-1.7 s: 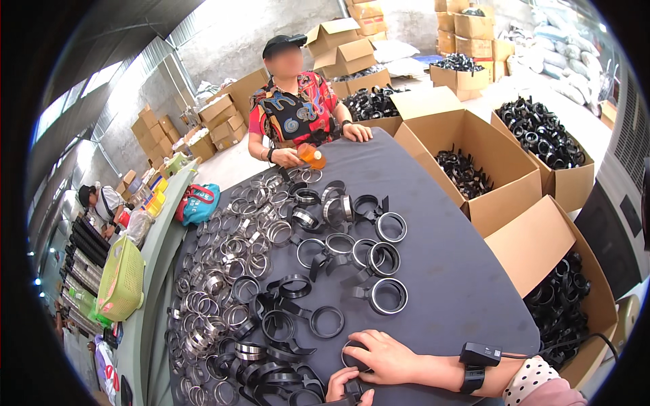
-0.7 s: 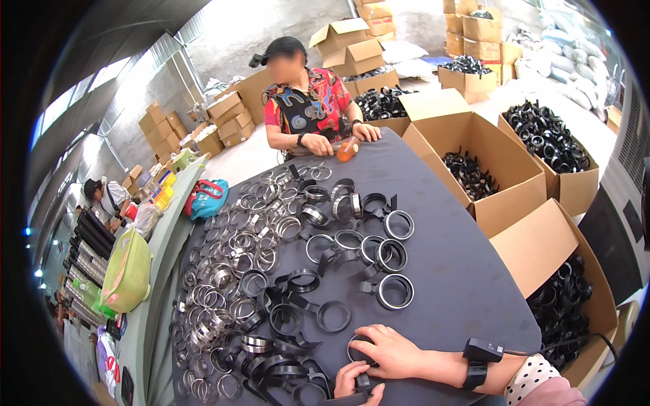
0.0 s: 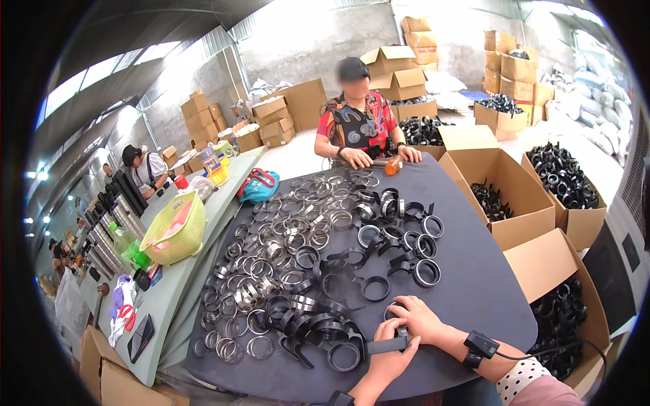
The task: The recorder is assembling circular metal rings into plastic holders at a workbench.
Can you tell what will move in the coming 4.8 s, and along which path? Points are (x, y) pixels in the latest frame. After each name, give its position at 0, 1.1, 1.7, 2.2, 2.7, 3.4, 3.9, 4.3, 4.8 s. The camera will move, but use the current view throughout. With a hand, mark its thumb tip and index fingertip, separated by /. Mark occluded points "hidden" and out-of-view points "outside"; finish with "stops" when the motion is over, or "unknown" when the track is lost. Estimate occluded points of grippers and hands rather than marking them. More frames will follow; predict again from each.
black plastic holder: (400, 338) (365, 333) (365, 337) (364, 342) (362, 341) (401, 322) (408, 321) (438, 283) (427, 275)
silver metal ring: (396, 315) (397, 318) (373, 336) (369, 342) (364, 342) (401, 322) (408, 321) (438, 282) (427, 275)
left hand: (418, 339)/(405, 321) (333, 316)/(366, 309) (349, 332)/(370, 308) (356, 338)/(374, 309) (340, 332)/(367, 305) (385, 327)/(388, 319) (392, 326)/(396, 318) (402, 330)/(401, 320) (388, 335)/(389, 329)
right hand: (402, 330)/(391, 309) (391, 329)/(397, 301) (377, 351)/(379, 315) (371, 356)/(373, 320) (371, 354)/(375, 315) (419, 322)/(414, 312) (427, 318)/(421, 316) (449, 281)/(445, 283) (400, 255)/(401, 237)

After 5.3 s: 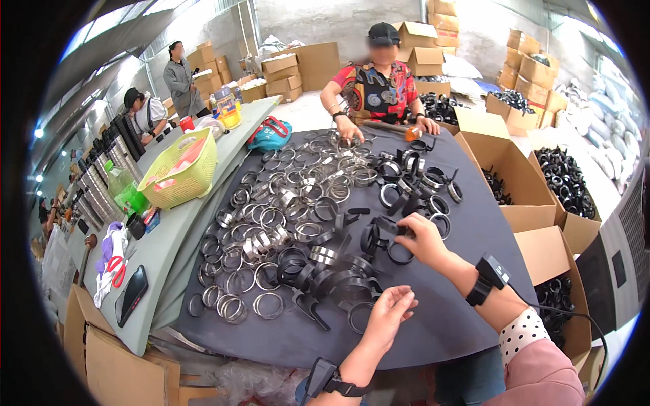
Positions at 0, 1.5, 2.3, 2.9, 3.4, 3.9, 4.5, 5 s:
black plastic holder: (387, 225) (410, 293) (349, 277) (373, 286) (406, 288) (395, 290) (367, 291) (386, 296)
silver metal ring: hidden hidden hidden (367, 199) (413, 240) (449, 251) (475, 272) (462, 291)
black plastic holder: hidden (402, 243) (385, 257) stops
black plastic holder: (400, 253) (400, 253) (412, 278) stops
left hand: (411, 294)/(410, 288) (388, 290)/(404, 266) (325, 287)/(330, 255) (364, 290)/(364, 260) (407, 292)/(403, 263) (394, 297)/(405, 277) (379, 291)/(374, 275) (393, 293)/(390, 275)
right hand: (400, 240)/(402, 226) (430, 309)/(436, 302) (391, 273)/(391, 262) (363, 210)/(367, 207) (409, 260)/(406, 251) (466, 255)/(466, 257) (500, 271)/(484, 254) (478, 305)/(480, 276)

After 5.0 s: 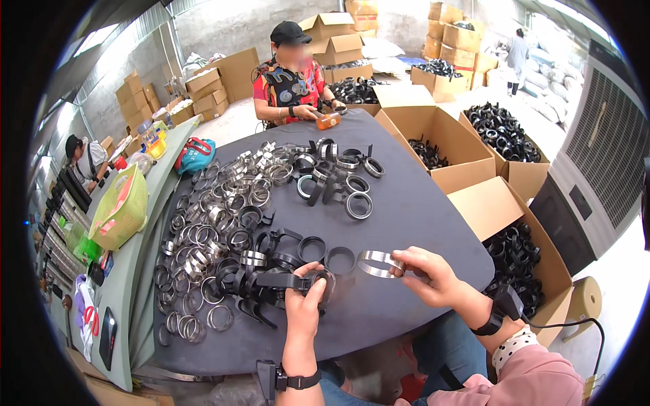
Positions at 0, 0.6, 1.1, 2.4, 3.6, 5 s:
black plastic holder: (315, 285) (324, 288) (325, 287) (334, 295) (325, 304) (359, 233)
silver metal ring: (381, 264) (389, 280) (367, 282) (340, 291) (331, 302) (359, 232)
left hand: (320, 281)/(314, 264) (281, 273)/(321, 259) (304, 276)/(314, 267) (317, 285)/(333, 261) (325, 309)/(320, 265) (314, 275)/(315, 259)
right hand: (406, 274)/(394, 246) (403, 294)/(407, 265) (373, 288)/(362, 264) (339, 307)/(335, 267) (338, 316)/(329, 279) (340, 244)/(328, 229)

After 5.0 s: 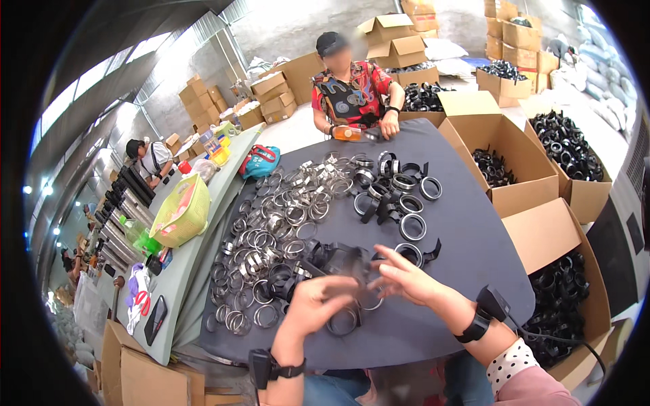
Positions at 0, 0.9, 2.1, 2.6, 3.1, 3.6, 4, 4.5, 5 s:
black plastic holder: hidden (381, 333) (375, 322) (376, 317) (373, 318) (390, 329) (390, 343) (409, 323) (382, 320)
silver metal ring: hidden (385, 331) (444, 305) (462, 282) (454, 293) (431, 313) (394, 343) (409, 324) (376, 323)
left hand: (351, 297)/(354, 282) (378, 332)/(383, 304) (368, 302)/(389, 309) (363, 298)/(386, 302) (360, 299)/(384, 301) (366, 303)/(405, 315) (377, 308)/(412, 323) (369, 305)/(398, 312) (333, 309)/(377, 295)
right hand: (381, 269)/(374, 251) (382, 341)/(376, 312) (420, 319)/(427, 305) (442, 295)/(441, 286) (453, 308)/(451, 279) (432, 326)/(425, 299) (403, 361)/(383, 330) (405, 340)/(405, 306) (368, 343)/(376, 303)

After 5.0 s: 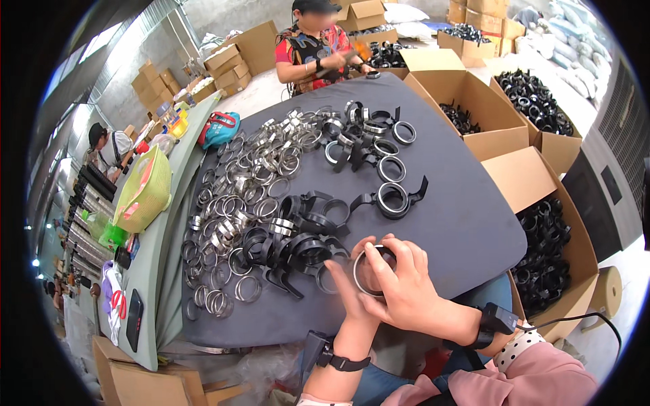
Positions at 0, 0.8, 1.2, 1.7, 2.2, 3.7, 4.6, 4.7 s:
black plastic holder: (392, 198) (392, 198) (392, 198) (392, 198) (392, 198) (392, 198) (393, 195) (386, 185)
silver metal ring: (392, 198) (392, 198) (392, 198) (392, 198) (392, 198) (392, 198) (393, 195) (386, 185)
black plastic holder: (377, 269) (366, 268) (367, 272) (374, 271) (374, 278) (377, 289) (424, 177) (420, 177)
silver metal ring: (374, 271) (364, 269) (365, 273) (372, 272) (381, 277) (384, 289) (424, 177) (420, 177)
left hand: (322, 264)/(368, 241) (318, 259)/(365, 242) (318, 258)/(366, 243) (325, 259)/(370, 242) (348, 278)/(376, 242) (378, 284)/(373, 249) (397, 241)/(387, 209) (392, 227)/(380, 196)
right hand: (369, 296)/(372, 246) (357, 291)/(367, 238) (357, 292)/(372, 241) (367, 296)/(371, 247) (378, 294)/(379, 251) (387, 303)/(380, 263) (416, 196)/(415, 180) (417, 197)/(415, 184)

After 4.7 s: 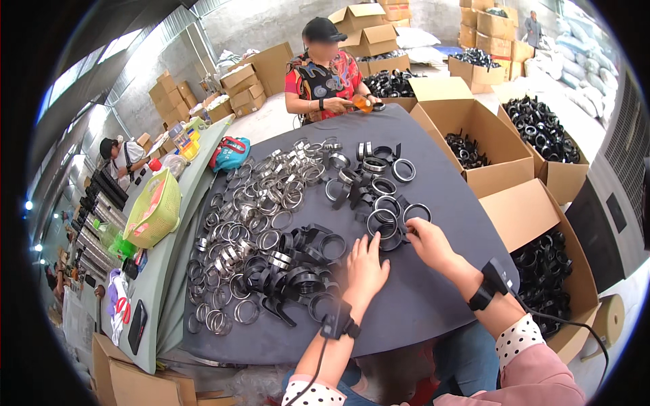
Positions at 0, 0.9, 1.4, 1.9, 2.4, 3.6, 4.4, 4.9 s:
black plastic holder: (382, 223) (387, 209) (387, 209) (387, 209) (387, 209) (387, 209) (387, 209) (368, 201)
silver metal ring: (382, 223) (387, 209) (387, 209) (387, 209) (387, 209) (387, 209) (387, 209) (368, 201)
black plastic holder: (387, 239) (296, 272) (306, 276) (358, 274) (377, 294) (386, 309) (443, 240) hidden
silver metal ring: hidden hidden (289, 213) (412, 296) (403, 299) (389, 305) (447, 240) hidden
left hand: (387, 263)/(376, 233) (326, 289)/(319, 281) (324, 294)/(323, 291) (375, 300)/(365, 297) (377, 310)/(372, 304) (386, 324)/(384, 321) (392, 319)/(375, 288) (395, 323)/(386, 297)
right hand: (411, 236)/(410, 223) (322, 248)/(322, 244) (300, 216)/(301, 214) (428, 297)/(423, 299) (408, 311)/(400, 290) (390, 321)/(381, 291) (438, 248)/(444, 217) (373, 200)/(372, 175)

